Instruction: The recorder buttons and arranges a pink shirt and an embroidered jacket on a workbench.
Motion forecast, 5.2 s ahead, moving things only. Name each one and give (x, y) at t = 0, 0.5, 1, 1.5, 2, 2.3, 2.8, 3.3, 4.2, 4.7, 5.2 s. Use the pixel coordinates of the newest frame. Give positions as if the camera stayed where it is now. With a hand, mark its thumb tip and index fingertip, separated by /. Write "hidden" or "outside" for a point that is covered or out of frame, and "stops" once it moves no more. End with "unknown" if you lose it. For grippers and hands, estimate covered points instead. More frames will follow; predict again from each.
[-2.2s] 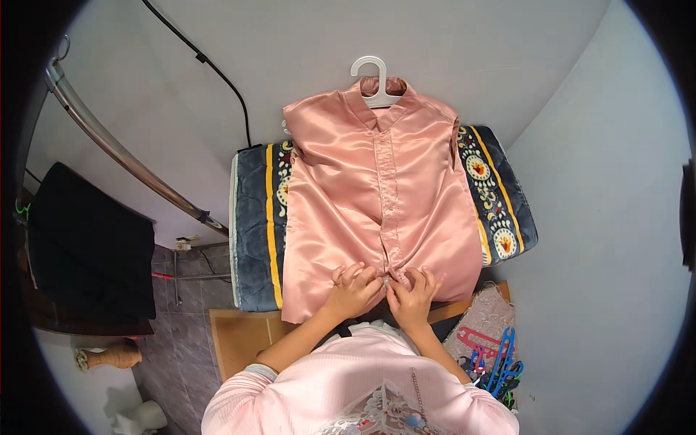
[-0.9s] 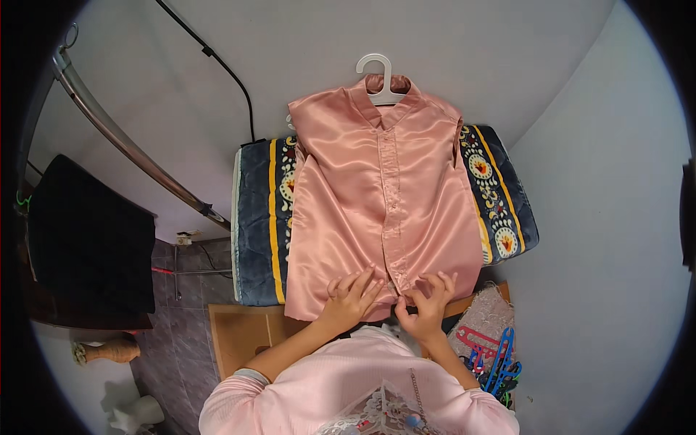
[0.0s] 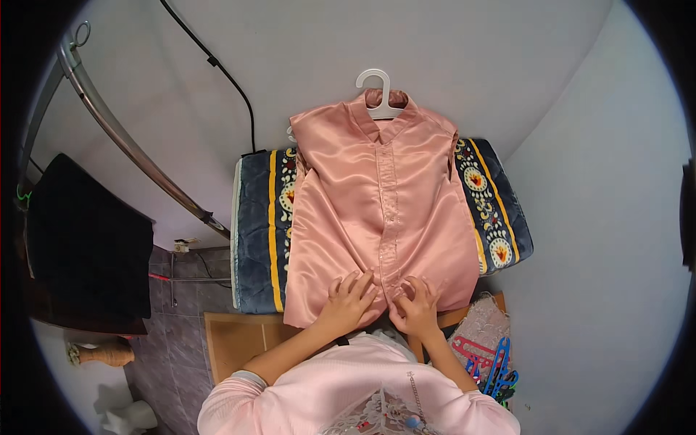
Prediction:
pink satin sleeveless shirt on a white hanger: (381, 209) (381, 209) (379, 197) (379, 193) (379, 192) (385, 194) (393, 208) (393, 220) (448, 403) outside outside
left hand: (376, 312)/(376, 290) (372, 230)/(364, 202) (361, 216)/(349, 192) (358, 216)/(348, 193) (322, 138)/(312, 112) (328, 107)/(323, 89) (309, 110)/(294, 114) (302, 129)/(284, 114) (337, 233)/(212, 169) (451, 346)/(323, 399) (407, 295)/outside
right hand: (394, 304)/(397, 299) (406, 166)/(411, 149) (388, 122)/(394, 103) (387, 119)/(395, 100) (398, 108)/(411, 84) (410, 108)/(426, 82) (430, 110)/(443, 83) (440, 108)/(461, 81) (555, 155)/(607, 128) (491, 248)/(609, 238) (452, 283)/(552, 255)

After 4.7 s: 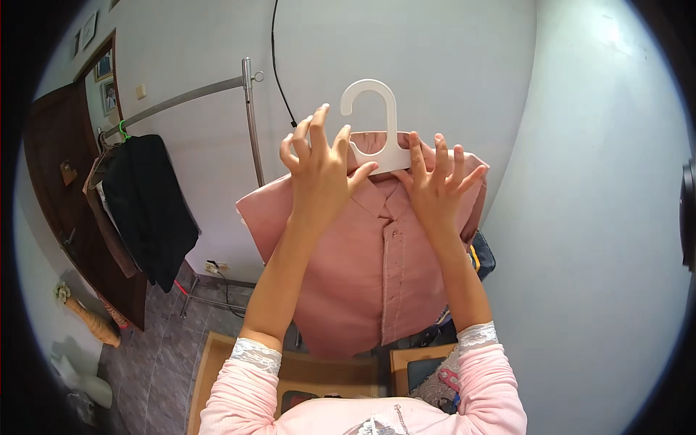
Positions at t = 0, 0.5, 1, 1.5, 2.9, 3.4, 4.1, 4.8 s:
pink satin sleeveless shirt on a white hanger: (368, 252) (360, 256) (359, 240) (352, 245) (337, 257) (352, 254) (375, 260) (370, 266)
left hand: (372, 165)/(343, 133) (368, 182)/(351, 136) (330, 160)/(366, 144) (353, 171)/(346, 147) (332, 188)/(349, 176) (335, 201)/(315, 166) (319, 202)/(313, 197) (334, 208)/(333, 190)
right hand: (396, 166)/(414, 136) (385, 180)/(406, 153) (450, 207)/(473, 189) (467, 211)/(482, 209) (378, 211)/(392, 184) (383, 195)/(392, 180) (421, 200)/(429, 186) (417, 208)/(421, 193)

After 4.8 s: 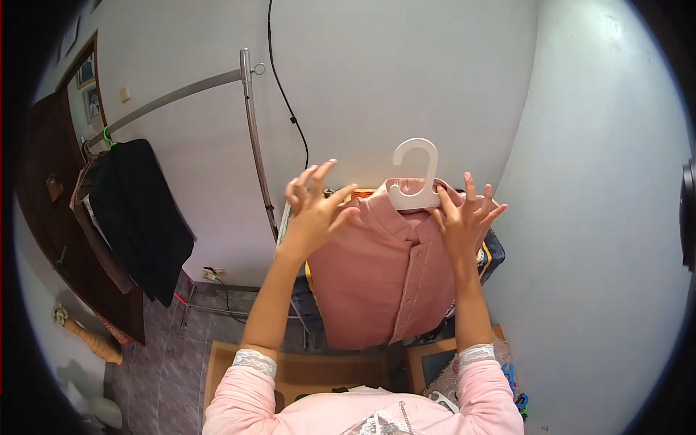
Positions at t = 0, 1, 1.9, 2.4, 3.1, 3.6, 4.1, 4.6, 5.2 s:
pink satin sleeveless shirt on a white hanger: (391, 270) (419, 236) (441, 193) (438, 199) stops
left hand: (351, 211)/(348, 192) (400, 185)/(397, 162) (437, 166)/(437, 145) (432, 185)/(434, 163) (434, 190)/(435, 170) (432, 213)/(431, 193) (417, 255)/(420, 234) (448, 338)/(467, 322) outside
right hand: (433, 206)/(438, 191) (461, 183)/(474, 162) (451, 132)/(465, 113) (446, 149)/(460, 128) (448, 164)/(452, 149) (439, 204)/(447, 185) (425, 251)/(438, 234) (461, 344)/(484, 337) outside

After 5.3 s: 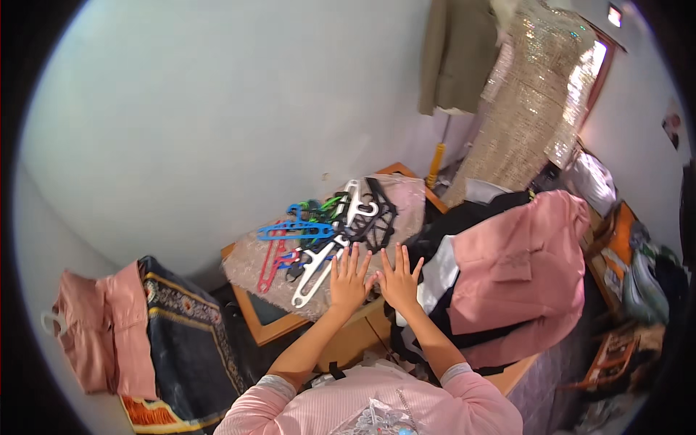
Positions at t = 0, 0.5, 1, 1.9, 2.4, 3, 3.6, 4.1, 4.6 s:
pink embroidered jacket: (519, 274) (519, 274) (519, 274) (531, 283) (531, 293) (526, 288) (513, 291) (500, 294) (473, 294)
left hand: (373, 275)/(368, 251) (457, 283)/(461, 260) (502, 281)/(513, 259) (538, 234)/(543, 207) (554, 280)/(567, 244) (534, 233)/(549, 218) (517, 226)/(530, 210) (491, 230)/(504, 212) (454, 233)/(465, 213)
right hand: (378, 272)/(383, 250) (460, 282)/(473, 265) (512, 276)/(531, 269) (529, 256)/(529, 256) (497, 286)/(498, 284) (563, 291)/(576, 290) (562, 291)/(584, 280) (568, 288)/(573, 283) (548, 277)/(553, 269)

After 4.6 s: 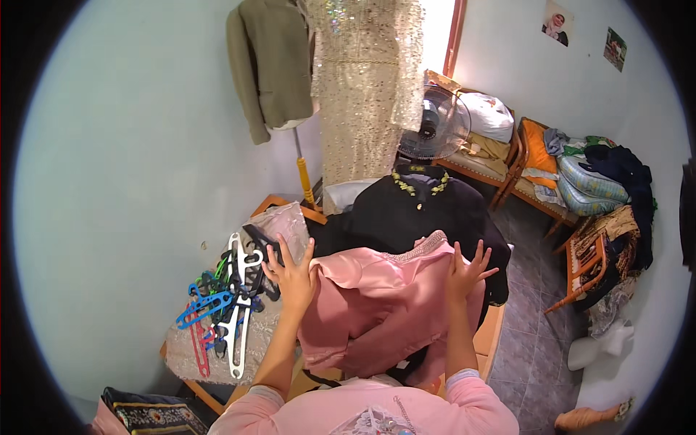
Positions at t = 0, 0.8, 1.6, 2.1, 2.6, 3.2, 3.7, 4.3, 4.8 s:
pink embroidered jacket: (376, 307) (293, 365) (248, 431) outside outside outside outside outside outside
left hand: (314, 265)/(312, 242) (243, 352)/(230, 335) (217, 424)/(195, 419) outside unknown
right hand: (453, 254)/(456, 243) (322, 292)/(312, 283) (211, 409)/(213, 407) outside outside outside outside (138, 425)/outside outside

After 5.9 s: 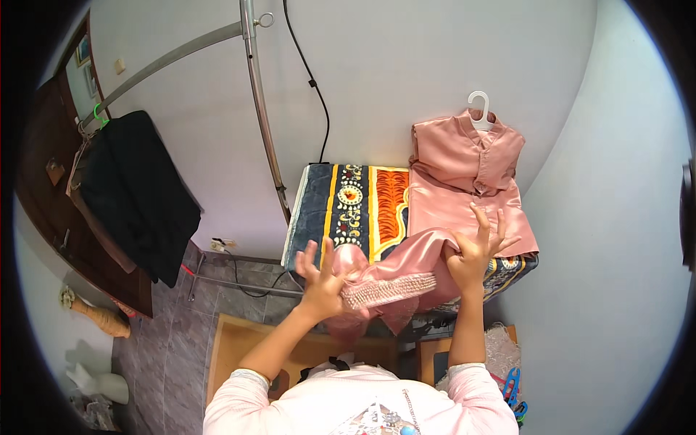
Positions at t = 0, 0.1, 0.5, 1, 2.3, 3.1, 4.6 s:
pink embroidered jacket: (397, 283) (403, 283) (408, 281) (392, 275) (377, 187) (374, 220) (373, 226)
left hand: (370, 311)/(359, 262) (365, 325)/(373, 277) (388, 326)/(373, 276) (321, 275)/(331, 253) (326, 108)/(335, 91) (351, 195)/(355, 181) (363, 229)/(365, 216)
right hand: (448, 243)/(448, 235) (449, 239)/(448, 230) (450, 241)/(445, 228) (483, 248)/(474, 231) (455, 120)/(447, 107) (405, 179)/(410, 158) (377, 226)/(381, 225)

